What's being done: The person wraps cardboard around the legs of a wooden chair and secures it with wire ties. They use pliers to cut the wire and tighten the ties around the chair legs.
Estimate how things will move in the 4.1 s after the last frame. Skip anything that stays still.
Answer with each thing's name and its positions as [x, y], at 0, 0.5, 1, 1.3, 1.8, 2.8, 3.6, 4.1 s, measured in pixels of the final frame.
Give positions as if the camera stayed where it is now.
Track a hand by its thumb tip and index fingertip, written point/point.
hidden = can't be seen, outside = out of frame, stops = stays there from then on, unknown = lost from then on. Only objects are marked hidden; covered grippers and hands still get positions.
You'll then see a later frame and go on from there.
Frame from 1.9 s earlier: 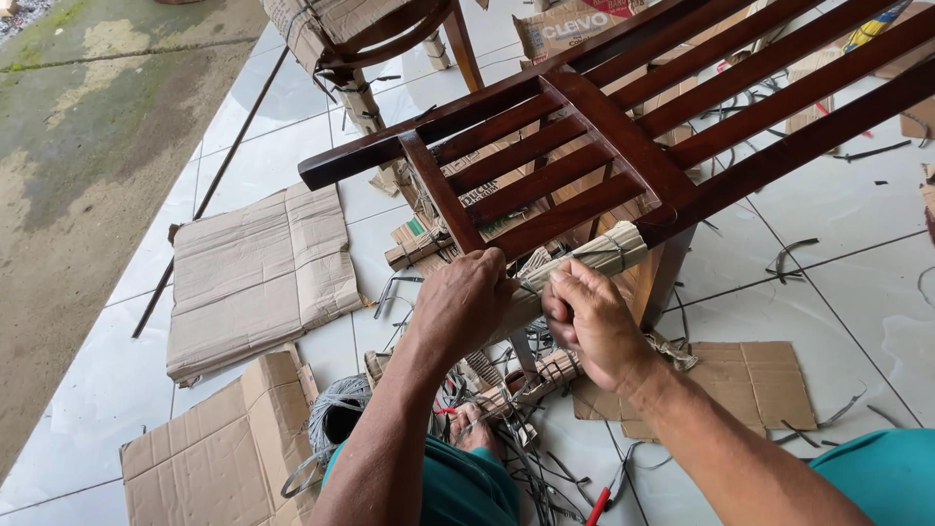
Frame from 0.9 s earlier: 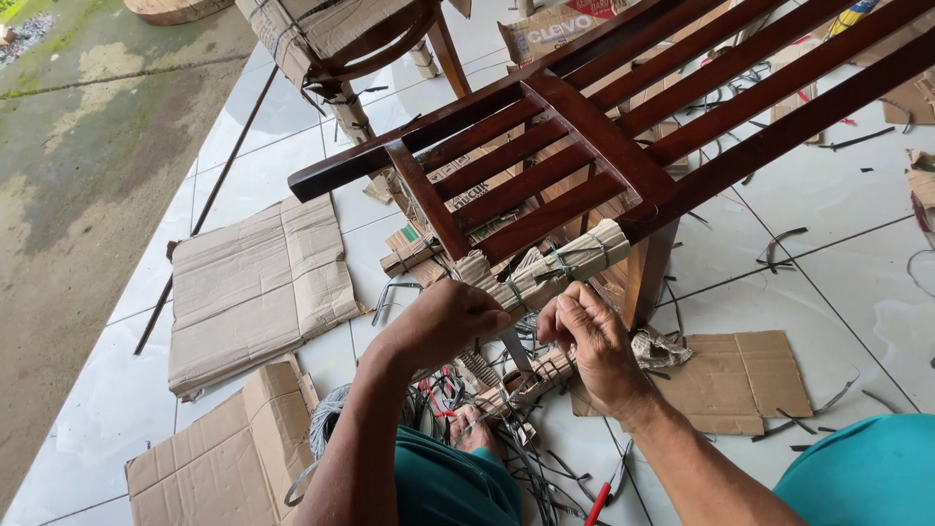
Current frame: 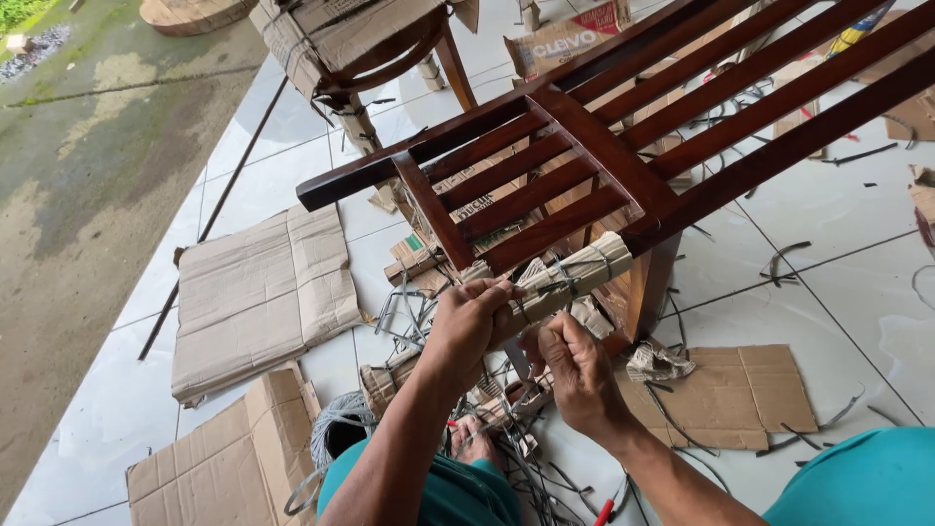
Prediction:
gray plastic twine strand: [538, 301] [538, 300] [531, 291] [529, 293] [529, 295] [531, 302] [518, 301] [546, 335]
left hand: [517, 276]/[532, 287] [540, 313]/[547, 308] [525, 301]/[526, 296] [515, 298]/[523, 297] [519, 308]/[519, 313] [515, 307]/[511, 311] [499, 282]/[487, 279] [484, 307]/[461, 334]
right hand: [542, 327]/[538, 359] [538, 284]/[540, 311] [535, 301]/[538, 270] [533, 300]/[545, 277] [532, 294]/[537, 288] [552, 319]/[543, 313] [538, 296]/[540, 319] [577, 333]/[572, 350]

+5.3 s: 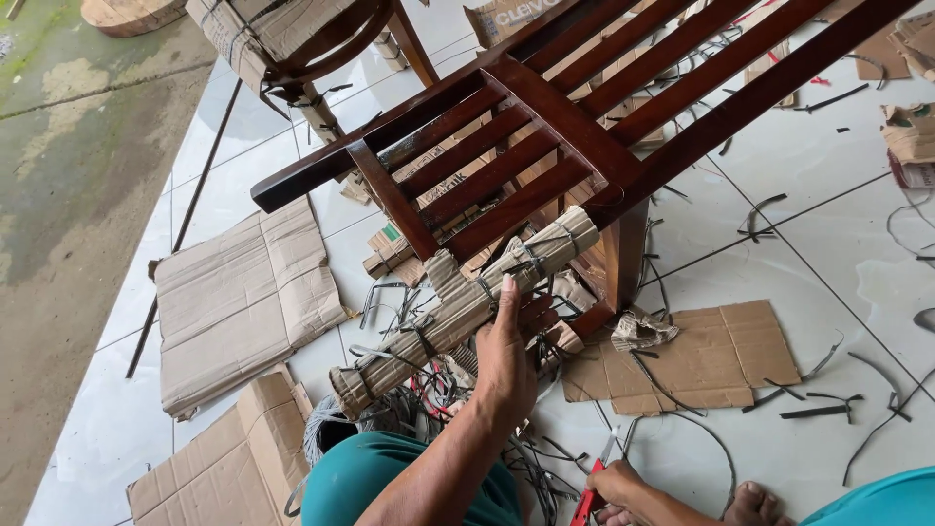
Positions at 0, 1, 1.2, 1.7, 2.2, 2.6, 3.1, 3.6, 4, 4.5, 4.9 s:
red utility knife: [592, 489] [544, 371] [531, 364] [508, 340] [655, 306] [646, 422] [646, 457] [629, 494] stops
gray plastic twine strand: [494, 304] [491, 319] [494, 320] [497, 323] [616, 409] hidden hidden hidden hidden hidden hidden
left hand: [516, 284]/[538, 303] [505, 345]/[512, 364] [506, 345]/[512, 367] [505, 346]/[511, 369] [608, 428]/[605, 422] [485, 314]/[469, 291] [443, 359]/[409, 318] [435, 364]/[401, 340] [447, 364]/[408, 312] [432, 339]/[393, 382] [457, 357]/[412, 392]
right hand: [589, 486]/[591, 491] [540, 379]/[547, 354] [528, 361]/[526, 343] [515, 345]/[519, 328] [636, 284]/[638, 293] [623, 409]/[617, 414] [633, 430]/[639, 417] [651, 304]/[646, 323] [689, 144]/[663, 163] [646, 173]/[674, 205] [650, 160]/[676, 191]

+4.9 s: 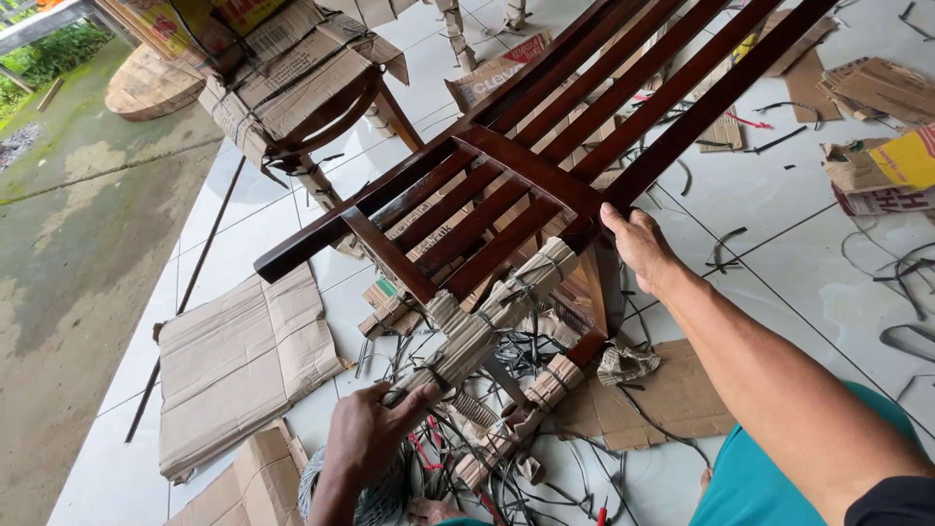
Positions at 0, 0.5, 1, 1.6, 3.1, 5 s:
dark wooden slatted chair: [529, 172] [522, 165] [525, 162] [529, 156] [529, 138] [541, 143]
left hand: [437, 393]/[398, 430] [513, 405]/[480, 378] [520, 406]/[494, 371] [346, 285]/[303, 248] [408, 257]/[396, 242] [482, 415]/[447, 368]
right hand: [604, 206]/[631, 232] [607, 191]/[620, 203] [522, 368]/[581, 347] [492, 429]/[471, 423] [752, 182]/[693, 218] unknown

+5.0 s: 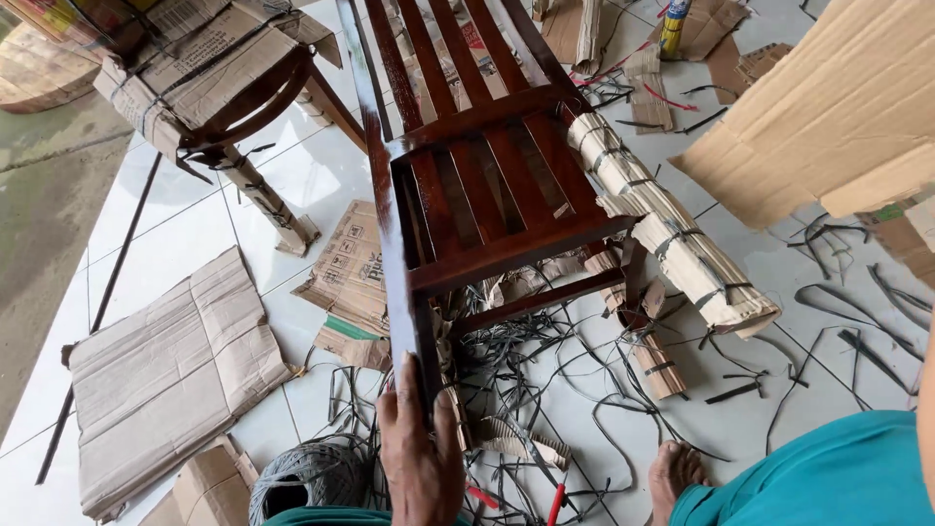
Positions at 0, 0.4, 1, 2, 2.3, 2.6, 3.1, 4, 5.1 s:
printed brown cardboard strip: hidden hidden [425, 322] [524, 322] [515, 314] [508, 312] [419, 327] [446, 335] [440, 313]
left hand: [441, 399]/[403, 357] [488, 412]/[440, 368] [499, 427]/[472, 409] [461, 368]/[447, 365] [432, 344]/[426, 359] [427, 343]/[419, 353] [361, 319]/[329, 308] [447, 267]/[428, 264] [400, 263]/[421, 277]

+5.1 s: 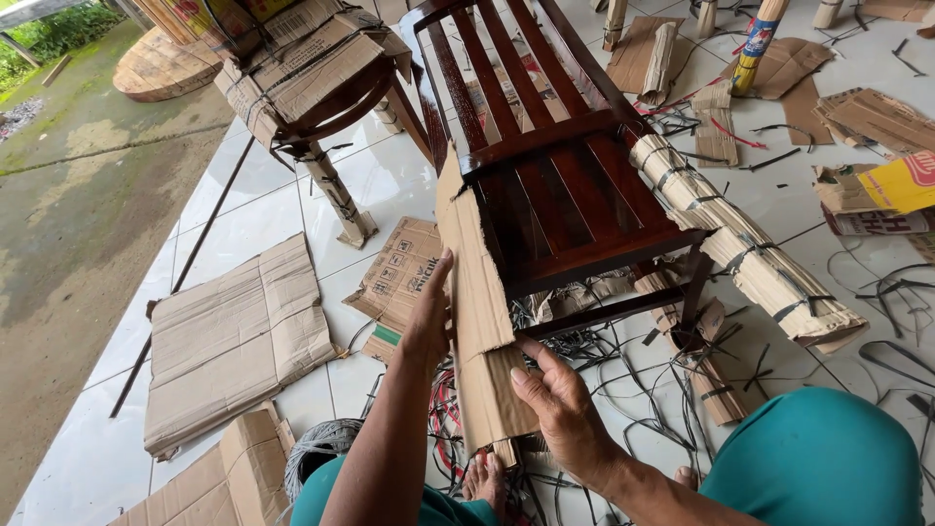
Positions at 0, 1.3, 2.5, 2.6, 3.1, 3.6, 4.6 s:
printed brown cardboard strip: [479, 307] [473, 279] [488, 310] [487, 314] [489, 314] [486, 308] [492, 298]
left hand: [448, 255]/[464, 273] [492, 243]/[438, 244] [493, 261]/[473, 268] [489, 264]/[462, 263] stops
right hand: [516, 375]/[501, 347] [513, 331]/[507, 319] [518, 378]/[519, 366] [517, 378]/[512, 366] [507, 329]/[522, 301] [486, 310]/[480, 322] [471, 359]/[492, 352]

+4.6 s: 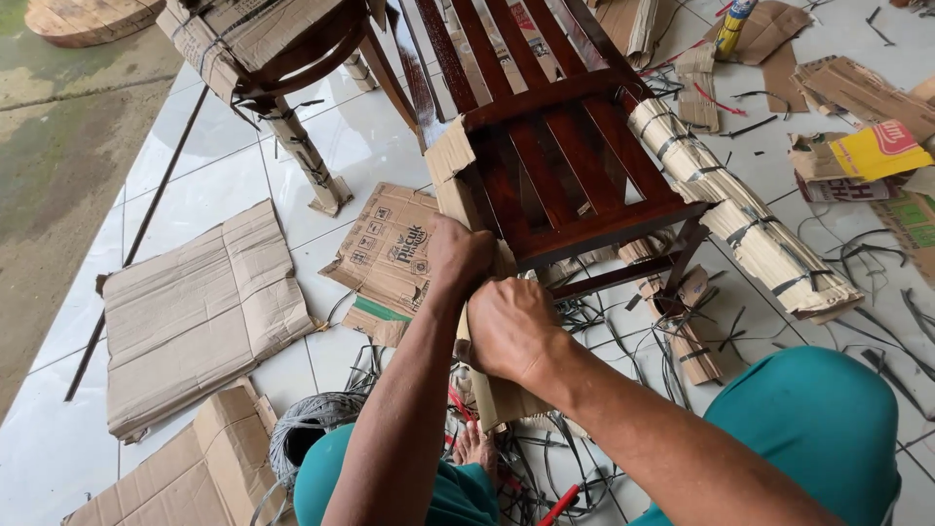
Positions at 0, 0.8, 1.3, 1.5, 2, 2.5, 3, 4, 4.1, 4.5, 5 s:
printed brown cardboard strip: [489, 270] [473, 260] [471, 272] [474, 275] [479, 264] [479, 270] stops
gray plastic twine strand: hidden hidden hidden hidden hidden hidden hidden [569, 343] [580, 329] [558, 354] [621, 316]
left hand: [482, 237]/[450, 229] [488, 297]/[502, 316] [502, 285]/[505, 302] [487, 285]/[493, 312] [495, 284]/[504, 312] [509, 316]/[520, 304] [494, 329]/[536, 323] [445, 313]/[518, 347] stops
right hand: [472, 334]/[493, 326] [481, 320]/[503, 284] [475, 322]/[499, 311] [492, 320]/[511, 301] [470, 380]/[518, 371] [473, 382]/[503, 383] [479, 360]/[514, 401] [579, 346]/[577, 360] [593, 323]/[589, 338] [589, 339]/[563, 337] [688, 275]/[670, 299]

